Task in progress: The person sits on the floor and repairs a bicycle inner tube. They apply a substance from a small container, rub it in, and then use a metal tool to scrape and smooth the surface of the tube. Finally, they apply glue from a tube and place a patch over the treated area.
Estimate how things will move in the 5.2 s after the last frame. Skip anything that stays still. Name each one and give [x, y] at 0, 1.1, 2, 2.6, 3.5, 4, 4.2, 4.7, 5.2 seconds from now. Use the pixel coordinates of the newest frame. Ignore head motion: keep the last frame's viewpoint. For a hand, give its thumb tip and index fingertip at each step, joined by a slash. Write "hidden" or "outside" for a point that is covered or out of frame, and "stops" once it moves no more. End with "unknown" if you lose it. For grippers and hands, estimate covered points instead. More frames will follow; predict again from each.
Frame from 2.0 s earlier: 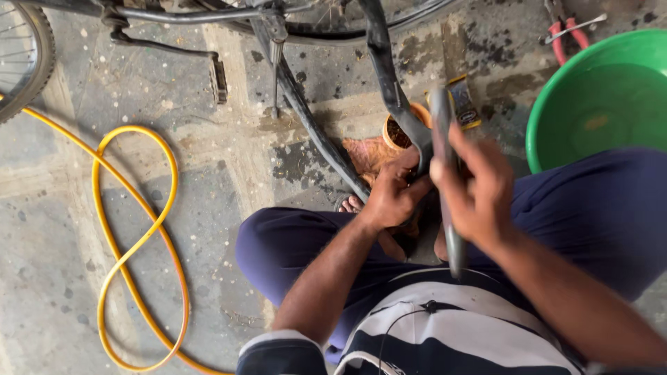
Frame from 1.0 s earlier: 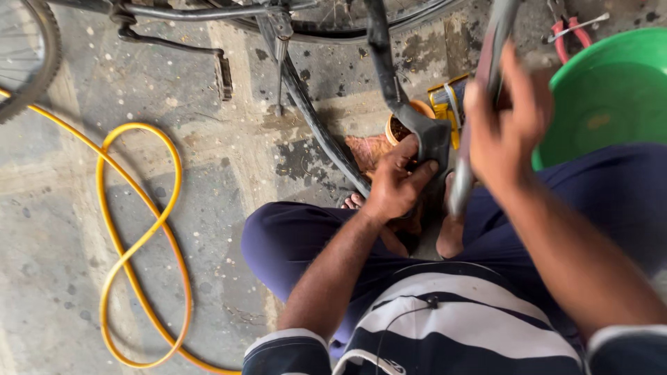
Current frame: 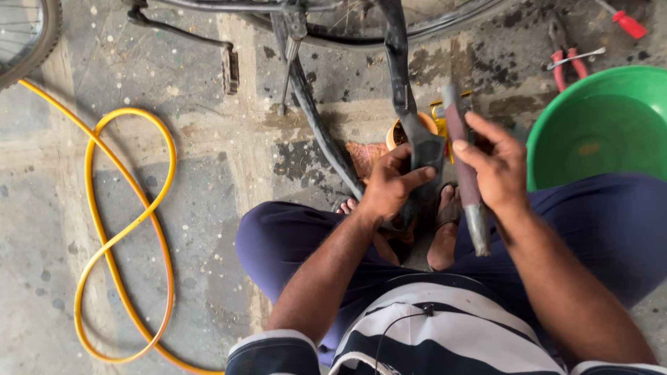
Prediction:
black bicycle inner tube: [419, 135] [420, 134] [421, 131] [420, 124] [416, 122] [416, 128] [421, 128] [409, 123] [412, 125]
metal pipe wrapped in sandpaper: [466, 172] [453, 192] [449, 122] [470, 138] [445, 171] [443, 112] [464, 147] [440, 182] [438, 136]
left hand: [431, 173]/[432, 154] [437, 188]/[443, 164] [434, 184]/[441, 157] [431, 171]/[435, 149] [430, 169]/[436, 149] stops
right hand: [471, 147]/[481, 121] [453, 150]/[467, 122] [441, 111]/[459, 80] [455, 113]/[480, 79] [442, 130]/[455, 103] [434, 105]/[452, 70] [449, 119]/[470, 85] [429, 145]/[444, 112] [424, 117]/[445, 83]

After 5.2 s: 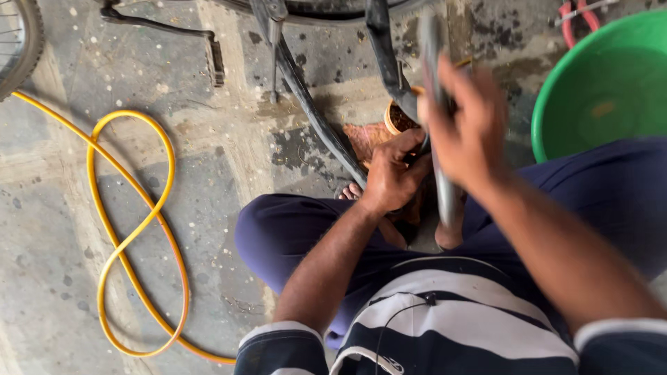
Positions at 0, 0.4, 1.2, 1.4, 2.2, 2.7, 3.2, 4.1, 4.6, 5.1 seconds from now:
metal pipe wrapped in sandpaper: [439, 120] [437, 123] [435, 144] [470, 102] [468, 100] [437, 170] [461, 138] [461, 76] [481, 103] [448, 176]
left hand: [429, 156]/[435, 134] [428, 150]/[428, 130] [424, 146]/[428, 129] [429, 143]/[429, 127] [426, 143]/[429, 131] [426, 147]/[431, 131] [427, 142]/[426, 124] [430, 148]/[428, 140] [434, 155]/[436, 142] [433, 166]/[440, 141]
right hand: [422, 100]/[444, 60] [431, 94]/[450, 54] [432, 102]/[444, 70] [444, 88]/[466, 48] [441, 86]/[466, 47] [434, 115]/[447, 78] [468, 116]/[470, 92] [451, 79]/[478, 38] [461, 95]/[489, 54] [446, 126]/[462, 86]

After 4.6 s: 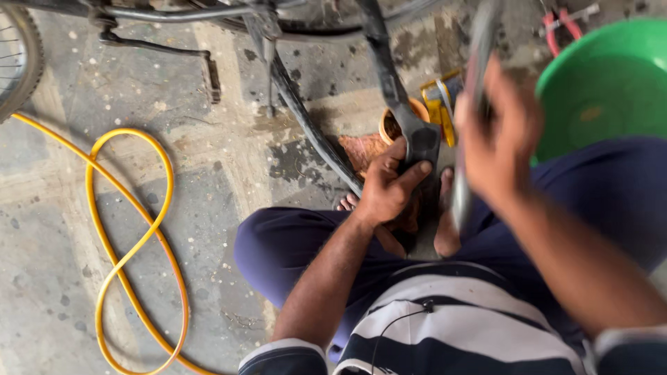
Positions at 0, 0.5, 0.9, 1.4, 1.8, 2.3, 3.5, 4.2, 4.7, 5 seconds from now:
black bicycle inner tube: [414, 127] [411, 128] [410, 126] [415, 131] [411, 128] [415, 126] [404, 114] [404, 115] [405, 105] [403, 113]
metal pipe wrapped in sandpaper: [472, 115] [444, 187] [445, 186] [448, 133] [440, 135] [455, 76] [440, 141] [441, 139] [472, 109] [435, 103]
left hand: [429, 165]/[431, 153] [429, 176]/[435, 151] [430, 177]/[435, 148] [432, 185]/[438, 146] [431, 182]/[432, 144] [428, 179]/[432, 152] [389, 128]/[408, 134] [390, 124]/[404, 122] [426, 145]/[426, 129] [426, 151]/[427, 142]
right hand: [452, 107]/[477, 67] [439, 138]/[453, 99] [441, 140]/[454, 104] [437, 116]/[453, 83] [429, 109]/[440, 72] [439, 75]/[467, 38] [430, 126]/[428, 123] [432, 122]/[430, 121] [458, 113]/[466, 79] [423, 92]/[436, 54]

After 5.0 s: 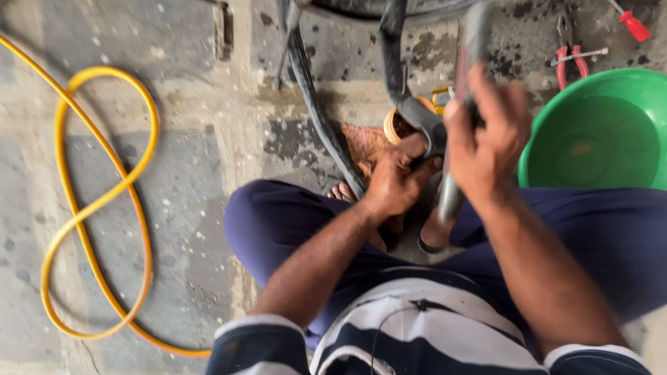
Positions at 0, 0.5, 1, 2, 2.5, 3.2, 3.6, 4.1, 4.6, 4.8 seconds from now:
black bicycle inner tube: [422, 118] [428, 125] [427, 123] [431, 133] [430, 129] [423, 126] [424, 125] [430, 125] stops
metal pipe wrapped in sandpaper: [463, 115] [493, 94] [472, 161] [494, 91] [499, 107] [468, 102] [468, 100] [493, 92] [481, 151] [471, 103]
left hand: [437, 160]/[440, 152] [437, 161]/[442, 148] [436, 165]/[444, 143] [437, 176]/[450, 152] [436, 176]/[449, 145] [430, 170]/[441, 155] [431, 171]/[442, 154] [435, 176]/[445, 147] [436, 181]/[445, 138] [438, 184]/[449, 153]
right hand: [453, 100]/[477, 64] [476, 95]/[500, 67] [464, 130]/[485, 101] [483, 100]/[513, 69] [479, 114]/[503, 90] [460, 105]/[486, 74] [459, 105]/[481, 73] [473, 88]/[497, 59] [470, 118]/[491, 89] [460, 94]/[480, 61]

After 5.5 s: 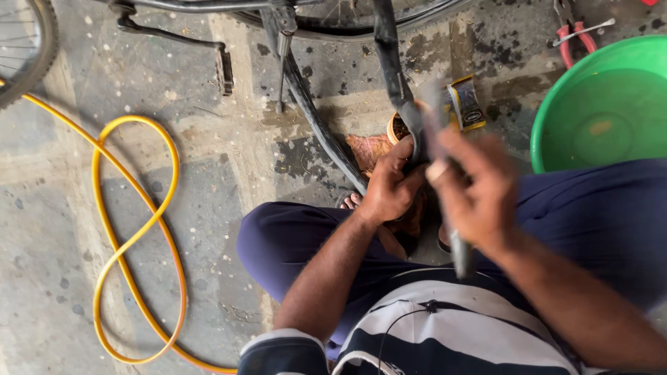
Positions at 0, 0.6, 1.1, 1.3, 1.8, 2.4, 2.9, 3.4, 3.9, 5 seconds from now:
black bicycle inner tube: [413, 121] [421, 126] [417, 123] [414, 127] [420, 125] [413, 117] [425, 120] [422, 118] [426, 126] [413, 118]
metal pipe wrapped in sandpaper: [447, 179] [468, 82] [466, 123] [441, 112] [466, 65] [446, 165] [478, 155] [455, 161] [459, 107] [447, 168]
right hand: [437, 154]/[447, 122] [450, 88]/[470, 57] [446, 112]/[461, 80] [433, 99]/[441, 67] [444, 61]/[458, 27] [439, 124]/[442, 96] [465, 146]/[478, 117] [451, 126]/[465, 93] [452, 100]/[472, 70] [442, 130]/[455, 96]

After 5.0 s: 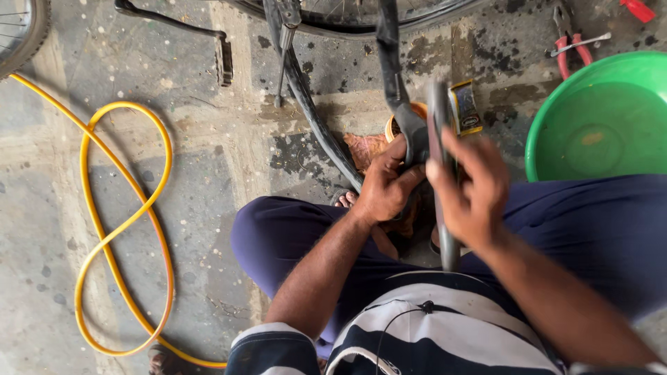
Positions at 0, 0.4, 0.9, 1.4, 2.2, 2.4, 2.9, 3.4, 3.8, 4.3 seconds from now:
black bicycle inner tube: [412, 125] [412, 123] [414, 130] [418, 126] [422, 129] [415, 121] [421, 124] [428, 130] [429, 133] [419, 124]
metal pipe wrapped in sandpaper: [443, 177] [442, 176] [449, 123] [459, 96] [464, 89] [448, 175] [451, 136] [478, 74] hidden hidden
left hand: [425, 171]/[434, 146] [427, 166]/[435, 146] [426, 165]/[431, 154] [431, 164]/[432, 157] [433, 168]/[436, 159] [433, 167]/[440, 147] [437, 182]/[445, 150] [436, 191]/[443, 150] [428, 194]/[434, 151] [428, 175]/[381, 102]
right hand: [440, 139]/[455, 107] [441, 145]/[455, 115] [443, 115]/[460, 87] [455, 102]/[477, 72] [455, 88]/[474, 65] [445, 138]/[451, 109] [441, 109]/[452, 78] [477, 59]/[491, 38] [426, 148]/[439, 124] [415, 175]/[412, 171]

